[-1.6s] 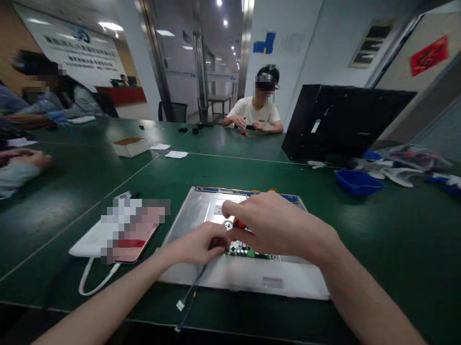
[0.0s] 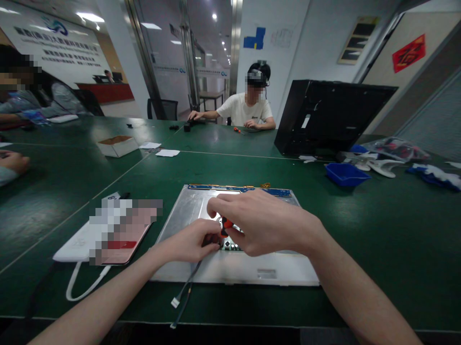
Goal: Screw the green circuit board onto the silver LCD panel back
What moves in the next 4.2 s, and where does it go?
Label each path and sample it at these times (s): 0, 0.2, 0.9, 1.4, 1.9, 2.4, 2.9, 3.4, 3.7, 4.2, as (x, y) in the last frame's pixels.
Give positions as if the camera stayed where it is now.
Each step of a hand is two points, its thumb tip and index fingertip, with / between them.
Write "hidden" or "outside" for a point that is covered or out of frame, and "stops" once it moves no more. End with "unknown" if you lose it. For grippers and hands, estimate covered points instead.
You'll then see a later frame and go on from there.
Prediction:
right hand: (231, 235)/(218, 225) (222, 232)/(215, 223) (223, 225)/(218, 218) (223, 228)/(219, 223) (225, 228)/(225, 224) (228, 229)/(224, 225) (220, 225)/(223, 221) (221, 226)/(220, 222) (222, 230)/(219, 225) (221, 226)/(221, 225)

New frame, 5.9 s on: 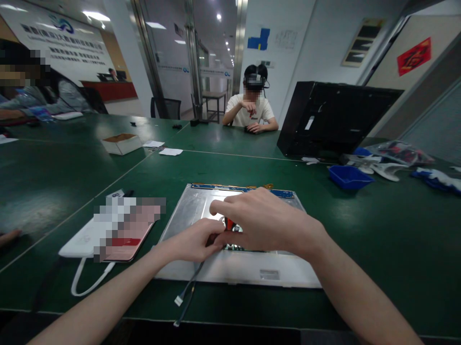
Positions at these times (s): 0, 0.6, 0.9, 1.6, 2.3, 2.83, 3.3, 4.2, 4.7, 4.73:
right hand: (223, 234)/(222, 224) (225, 231)/(222, 225) (224, 225)/(227, 221) (226, 225)/(227, 224) (229, 228)/(224, 224) (228, 228)/(225, 224) (226, 225)/(225, 220) (224, 230)/(226, 225) (225, 229)/(231, 227) (226, 228)/(231, 227)

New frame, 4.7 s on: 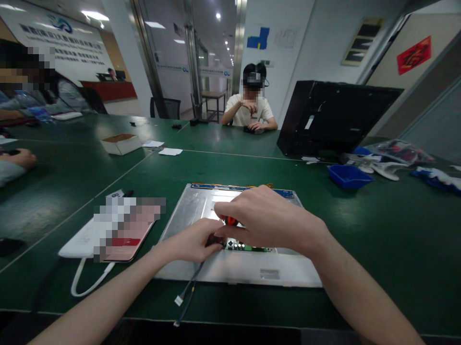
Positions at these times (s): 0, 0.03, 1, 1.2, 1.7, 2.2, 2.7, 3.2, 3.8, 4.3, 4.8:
right hand: (225, 228)/(231, 227) (226, 227)/(231, 227) (225, 223)/(229, 222) (231, 230)/(224, 223) (228, 228)/(222, 221) (228, 227)/(225, 223) stops

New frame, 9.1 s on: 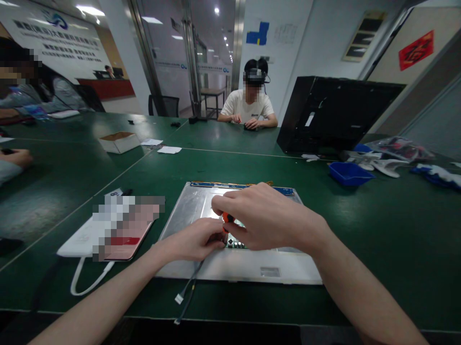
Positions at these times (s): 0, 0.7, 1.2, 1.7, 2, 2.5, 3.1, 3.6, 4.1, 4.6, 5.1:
orange and black screwdriver: (228, 219) (228, 219) (228, 219) (228, 218) (227, 219) (229, 216) (232, 213) (249, 188) (274, 190) (275, 197) (281, 192)
left hand: (221, 245)/(227, 243) (221, 245)/(226, 246) (222, 245)/(225, 245) (221, 245)/(225, 245) (221, 244)/(227, 244) (221, 246)/(226, 246) (217, 243)/(223, 243) (213, 222)/(218, 223) (217, 210)/(221, 206) (223, 207)/(223, 211) (256, 210)/(257, 214)
right hand: (229, 222)/(226, 222) (226, 224)/(226, 219) (229, 223)/(227, 221) (230, 222)/(227, 220) (225, 224)/(225, 218) (227, 222)/(227, 217) (229, 220)/(230, 216) (247, 196)/(252, 185) (277, 192)/(271, 189) (278, 200)/(273, 195) (284, 197)/(279, 191)

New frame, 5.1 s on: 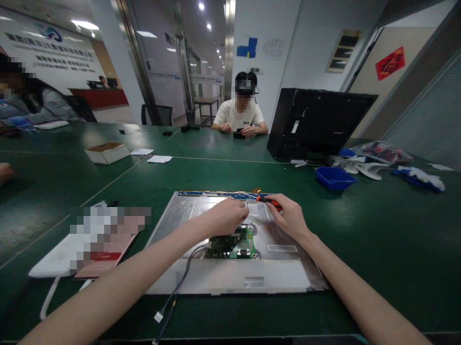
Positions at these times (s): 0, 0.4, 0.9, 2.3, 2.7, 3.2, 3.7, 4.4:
orange and black screwdriver: (265, 199) (269, 198) (269, 199) (274, 183) (274, 187) (269, 208) (263, 206) (260, 206)
left hand: (241, 218)/(242, 223) (246, 221)/(251, 223) (249, 227)/(253, 229) stops
right hand: (268, 205)/(263, 199) (271, 202)/(267, 197) (272, 202)/(267, 197) (277, 178)/(280, 180) (281, 181)/(281, 184) (264, 202)/(274, 185) (260, 201)/(268, 187) (258, 203)/(263, 185)

